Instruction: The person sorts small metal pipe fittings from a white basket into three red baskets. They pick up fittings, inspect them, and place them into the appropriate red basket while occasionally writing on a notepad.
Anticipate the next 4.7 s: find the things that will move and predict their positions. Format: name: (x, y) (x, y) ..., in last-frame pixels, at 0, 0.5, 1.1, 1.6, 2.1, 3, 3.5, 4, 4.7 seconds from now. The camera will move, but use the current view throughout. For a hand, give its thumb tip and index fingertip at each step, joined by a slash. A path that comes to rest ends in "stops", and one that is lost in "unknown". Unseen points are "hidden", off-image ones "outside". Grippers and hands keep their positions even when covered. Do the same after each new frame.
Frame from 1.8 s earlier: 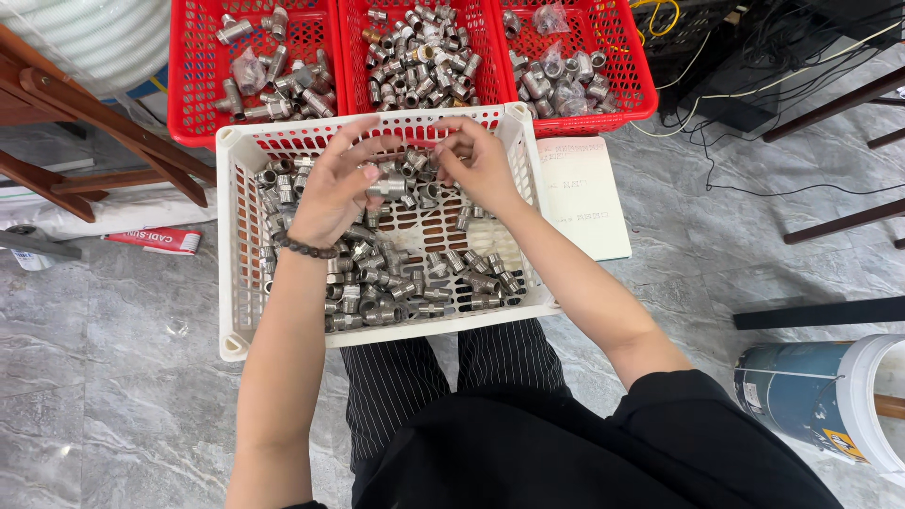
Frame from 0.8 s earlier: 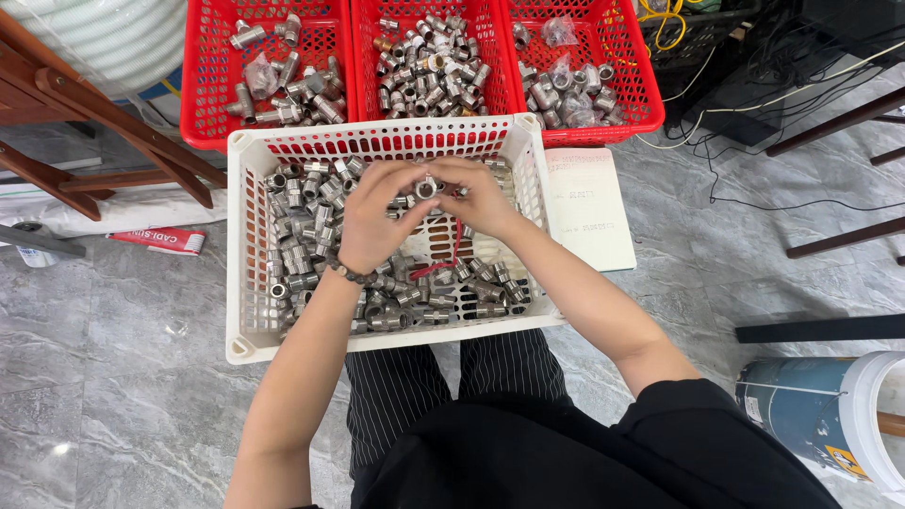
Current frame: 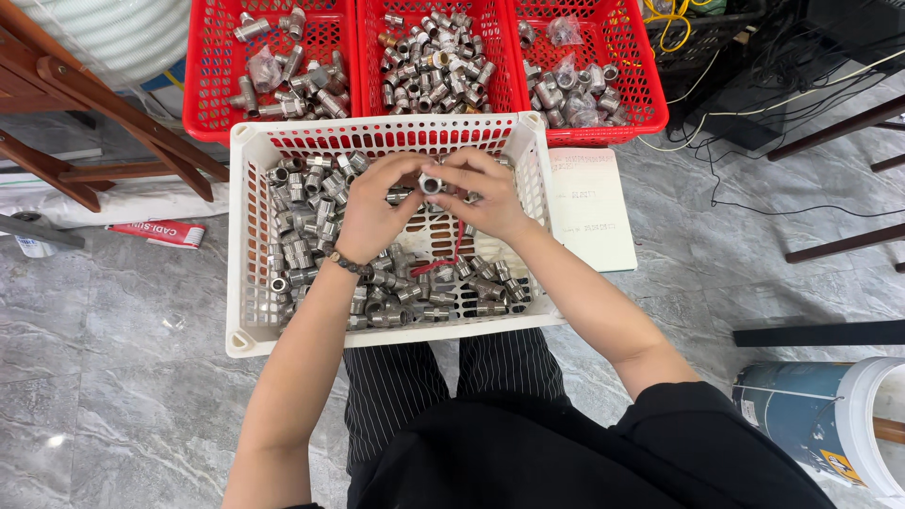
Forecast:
straight steel pipe fitting: (431, 182) (433, 176) (470, 134) hidden hidden hidden hidden hidden hidden
pen: hidden hidden hidden hidden hidden (629, 205) (636, 180) (624, 175) hidden
left hand: (426, 187)/(433, 163) (427, 188)/(422, 174) (424, 179)/(420, 149) (418, 170)/(418, 149) (428, 186)/(436, 172) (418, 180)/(432, 174) (418, 179)/(429, 174) (420, 182)/(431, 176) (418, 207)/(423, 200)
right hand: (428, 194)/(427, 170) (438, 178)/(445, 183) (471, 133)/(469, 126) (493, 53)/(489, 70) (549, 196)/(547, 180) (614, 171)/(618, 173) (590, 154)/(595, 166) (584, 158)/(590, 165) (557, 190)/(549, 186)

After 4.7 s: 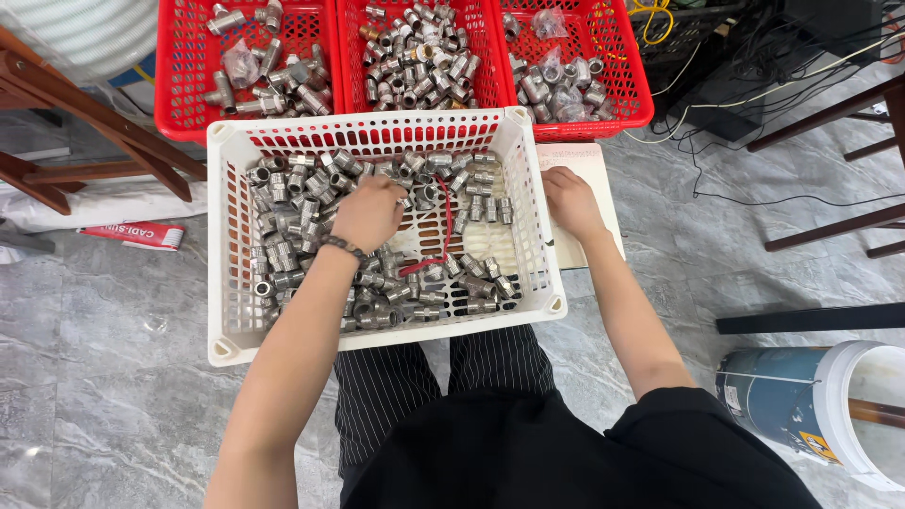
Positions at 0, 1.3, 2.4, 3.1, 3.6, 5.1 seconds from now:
threaded steel hex fitting: hidden (395, 192) (419, 168) (414, 183) (418, 190) (371, 154)
left hand: (403, 209)/(407, 202) (419, 208)/(423, 192) (411, 181)/(409, 158) (408, 196)/(409, 175) (422, 197)/(420, 179) (364, 151)/(372, 116)
right hand: (542, 189)/(534, 184) (473, 140)/(459, 115) (430, 180)/(428, 151) (424, 192)/(418, 171) (415, 204)/(409, 178) (378, 190)/(374, 148)

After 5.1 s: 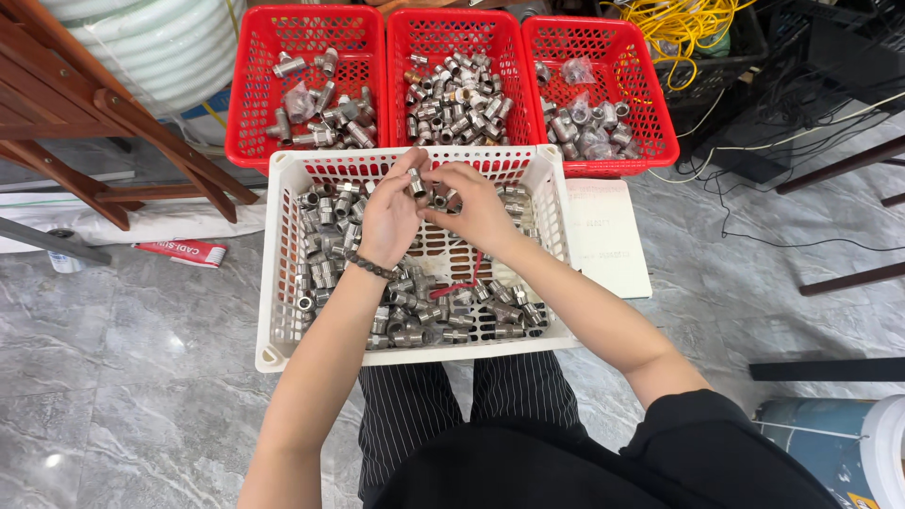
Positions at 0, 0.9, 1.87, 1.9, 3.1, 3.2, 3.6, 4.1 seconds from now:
threaded steel hex fitting: (417, 182) (445, 176) (449, 186) (449, 189) hidden hidden hidden hidden
left hand: (412, 179)/(420, 149) (441, 193)/(437, 163) (442, 193)/(434, 178) (443, 194)/(435, 179) (436, 183)/(425, 155) (440, 187)/(430, 159) (441, 190)/(435, 159) (434, 187)/(432, 162)
right hand: (422, 215)/(421, 177) (460, 176)/(453, 168) (451, 203)/(473, 167) (449, 208)/(480, 167) (516, 62)/(510, 71) (537, 50)/(513, 52) (554, 221)/(555, 198) (560, 253)/(561, 229)

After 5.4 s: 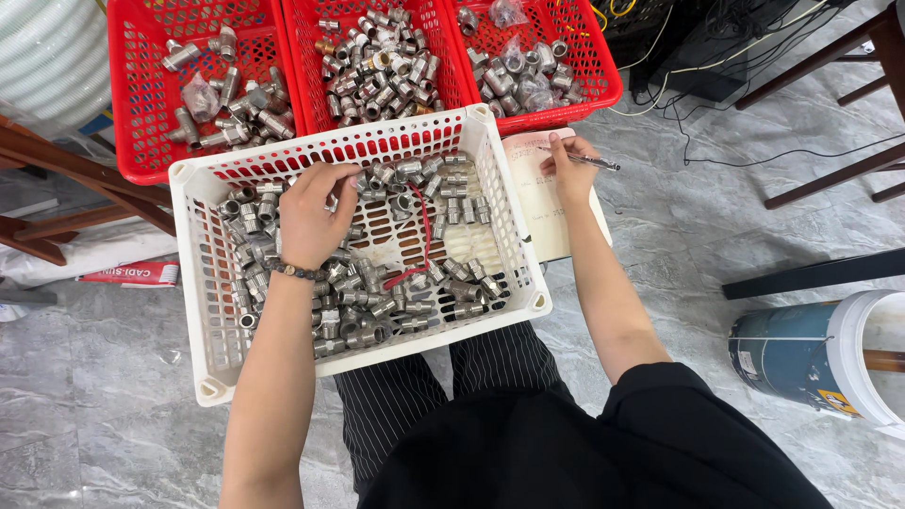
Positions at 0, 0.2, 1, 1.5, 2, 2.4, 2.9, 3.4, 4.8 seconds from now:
steel elbow fitting: (402, 206) (402, 206) (402, 206) (402, 206) (402, 206) (402, 206) (395, 209) (383, 177) (394, 189)
left hand: (352, 178)/(361, 174) (352, 177)/(360, 175) (351, 179)/(361, 176) (352, 179)/(360, 175) (364, 191)/(371, 184) (369, 198)/(377, 194) (368, 195)/(372, 189) (371, 193)/(361, 162) (377, 206)/(370, 178)
right hand: (548, 137)/(551, 151) (543, 141)/(549, 154) (550, 147)/(552, 156) (551, 147)/(553, 155) (515, 181)/(504, 181) (539, 117)/(519, 104) (411, 204)/(400, 211) (390, 193)/(379, 159) (392, 208)/(392, 172)

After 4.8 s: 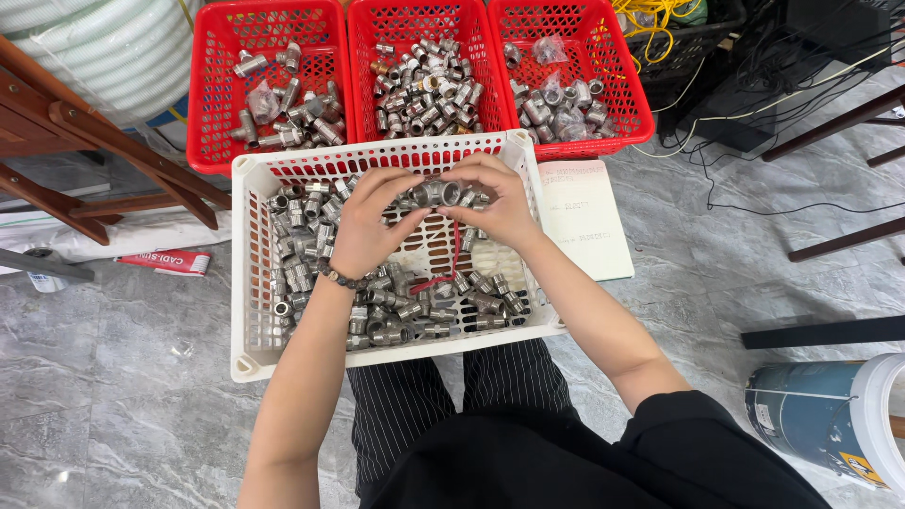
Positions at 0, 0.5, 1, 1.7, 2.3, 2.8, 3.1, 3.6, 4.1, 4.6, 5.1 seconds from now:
steel elbow fitting: (443, 192) (438, 193) (436, 203) (532, 102) hidden hidden hidden hidden hidden hidden hidden
pen: hidden hidden hidden hidden hidden hidden hidden (637, 269) (660, 254) stops
left hand: (425, 207)/(424, 179) (427, 209)/(423, 182) (424, 197)/(426, 211) (424, 195)/(423, 171) (434, 207)/(432, 181) (433, 213)/(433, 190) (435, 213)/(438, 194) (459, 275)/(462, 274) (453, 278)/(456, 273) stops
right hand: (438, 211)/(443, 177) (443, 204)/(444, 176) (445, 197)/(452, 209) (539, 109)/(542, 103) (563, 124)/(570, 107) (527, 231)/(525, 221) (540, 235)/(536, 220) (620, 228)/(622, 237) (614, 227)/(620, 236) (609, 228)/(614, 236) (625, 227)/(623, 237)

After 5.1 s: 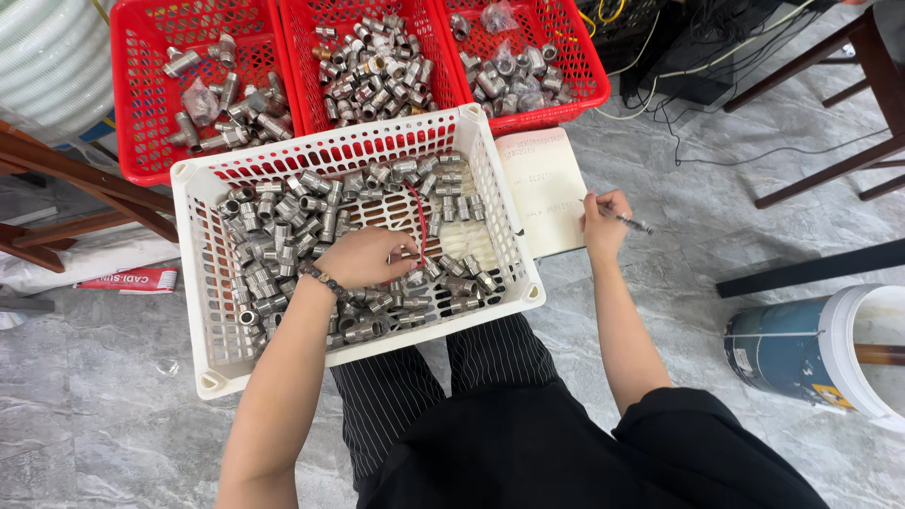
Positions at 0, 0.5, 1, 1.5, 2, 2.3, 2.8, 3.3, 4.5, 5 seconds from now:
steel fitting with white tape: hidden hidden hidden (388, 237) (368, 168) (370, 165) (370, 168) (371, 174) (370, 164) (371, 115)
left hand: (413, 262)/(416, 257) (398, 253)/(400, 245) (395, 261)/(414, 255) (389, 244)/(394, 241) (359, 185)/(352, 162) (358, 183)/(351, 159) (361, 184)/(356, 158) (366, 187)/(366, 160) (358, 179)/(353, 158) (346, 164)/(341, 139)
right hand: (588, 194)/(587, 204) (516, 199)/(505, 191) (524, 157)/(504, 145) (429, 131)/(415, 128) (378, 187)/(366, 150) (381, 181)/(374, 141) (382, 180)/(378, 144) (369, 185)/(365, 163) (387, 160)/(385, 155) (382, 116)/(377, 113)

